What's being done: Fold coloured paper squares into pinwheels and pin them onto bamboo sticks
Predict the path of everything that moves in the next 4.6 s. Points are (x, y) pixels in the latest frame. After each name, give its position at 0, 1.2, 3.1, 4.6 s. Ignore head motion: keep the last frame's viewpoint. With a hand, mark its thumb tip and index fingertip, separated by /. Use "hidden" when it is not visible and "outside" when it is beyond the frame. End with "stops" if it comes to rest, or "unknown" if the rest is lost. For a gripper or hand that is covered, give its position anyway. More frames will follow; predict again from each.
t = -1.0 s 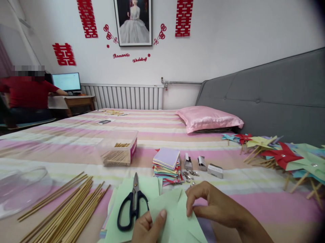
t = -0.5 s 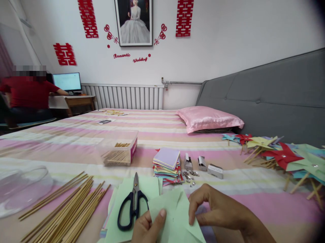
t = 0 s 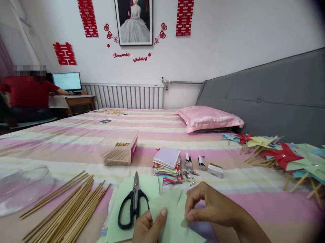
right hand: (188, 222)/(185, 220) (182, 216)/(186, 214) (183, 215)/(186, 214) (175, 215)/(166, 184)

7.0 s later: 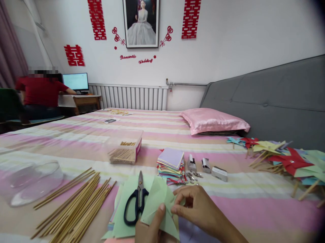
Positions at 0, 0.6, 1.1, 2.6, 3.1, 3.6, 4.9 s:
light green paper square: (163, 207) (164, 208) (164, 208) (175, 215) (180, 222) (175, 217) (172, 216)
left hand: (166, 203)/(166, 203) (167, 205)/(168, 207) (170, 206)/(169, 209) (170, 207)/(176, 214) unknown
right hand: (172, 210)/(174, 215) (175, 208)/(176, 214) (175, 209)/(178, 217) (186, 219)/(178, 196) (189, 232)/(177, 207) (184, 223)/(175, 182) (182, 188)/(181, 181)

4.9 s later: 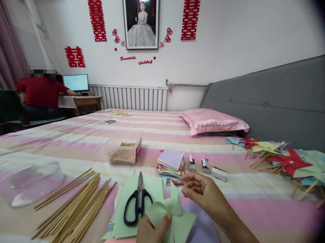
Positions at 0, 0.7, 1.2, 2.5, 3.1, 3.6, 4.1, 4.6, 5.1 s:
light green paper square: (171, 216) (160, 212) (157, 211) (159, 211) (161, 214) (167, 218) (171, 217) stops
left hand: (171, 211)/(171, 216) (163, 205)/(163, 201) (162, 205)/(161, 203) (162, 206)/(162, 207) unknown
right hand: (181, 188)/(181, 182) (182, 231)/(168, 226) (168, 218)/(167, 221) (170, 212)/(173, 213) (173, 201)/(167, 191) (174, 204)/(169, 207) (176, 205)/(172, 201) (177, 200)/(173, 191) (177, 201)/(173, 197)

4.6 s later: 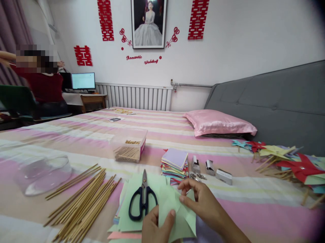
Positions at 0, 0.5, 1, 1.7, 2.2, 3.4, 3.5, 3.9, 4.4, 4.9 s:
light green paper square: (176, 213) (177, 214) (173, 215) (173, 216) (173, 216) (174, 217) (173, 216) (171, 215) (171, 215) (164, 212)
left hand: (175, 208)/(174, 207) (176, 209)/(176, 211) (173, 207)/(172, 209) (174, 208)/(173, 214) (176, 210)/(174, 215) (177, 210)/(175, 216) (175, 210)/(174, 215) (173, 209)/(173, 208) (174, 211)/(173, 209) (165, 204)/(165, 204)
right hand: (182, 198)/(178, 190) (182, 199)/(178, 195) (182, 195)/(178, 190) (181, 211)/(180, 214) (181, 210)/(181, 213) (182, 212)/(183, 211) (181, 211)/(182, 207) (177, 209)/(173, 177) (177, 213)/(171, 178) (190, 221)/(179, 211)

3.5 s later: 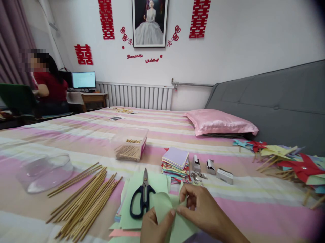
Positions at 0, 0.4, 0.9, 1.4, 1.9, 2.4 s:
light green paper square: (174, 215) (172, 214) (172, 213) (165, 211) (162, 209) (161, 209)
left hand: (176, 208)/(175, 213) (174, 208)/(174, 206) (175, 210)/(174, 207) (166, 203)/(166, 202) (166, 204)/(163, 198) (167, 203)/(165, 202)
right hand: (182, 209)/(183, 205) (178, 208)/(174, 176) (178, 211)/(172, 177) (191, 219)/(180, 209) (185, 229)/(170, 221) (171, 212)/(170, 216)

